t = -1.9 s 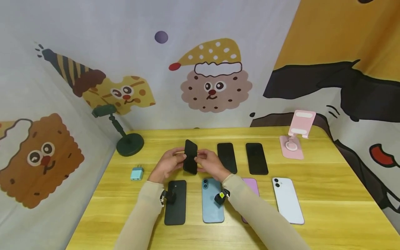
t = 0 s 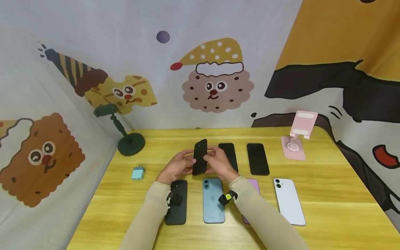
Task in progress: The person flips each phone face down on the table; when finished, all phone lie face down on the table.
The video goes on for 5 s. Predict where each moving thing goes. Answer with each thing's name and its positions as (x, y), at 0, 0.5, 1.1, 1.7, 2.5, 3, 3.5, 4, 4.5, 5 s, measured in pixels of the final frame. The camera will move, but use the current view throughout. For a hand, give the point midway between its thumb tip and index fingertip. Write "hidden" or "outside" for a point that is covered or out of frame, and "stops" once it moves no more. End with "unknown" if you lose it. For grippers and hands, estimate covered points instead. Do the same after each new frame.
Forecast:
black smartphone: (200, 157) (196, 156) (194, 157) (193, 160) stops
left hand: (196, 155) (191, 154) (187, 153) (187, 156) (188, 158) (188, 159) (189, 158) (202, 154) (214, 153) (219, 154)
right hand: (205, 152) (203, 151) (201, 152) (201, 155) (200, 158) (200, 158) (202, 157) (210, 153) (225, 149) (235, 150)

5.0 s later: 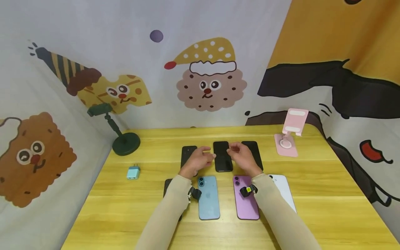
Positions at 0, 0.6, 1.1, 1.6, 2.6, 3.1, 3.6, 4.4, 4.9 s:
left hand: (214, 152) (212, 149) (221, 150) (225, 151) (222, 151) (220, 150) (218, 154) stops

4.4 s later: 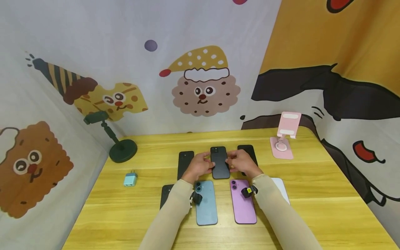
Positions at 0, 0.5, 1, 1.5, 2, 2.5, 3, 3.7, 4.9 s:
left hand: (214, 159) (215, 160) (221, 155) (237, 153) (243, 156) (243, 155) (245, 155) (254, 156) (249, 157)
right hand: (227, 157) (229, 157) (234, 153) (247, 150) (255, 153) (256, 154) (254, 154) (253, 150) (262, 151)

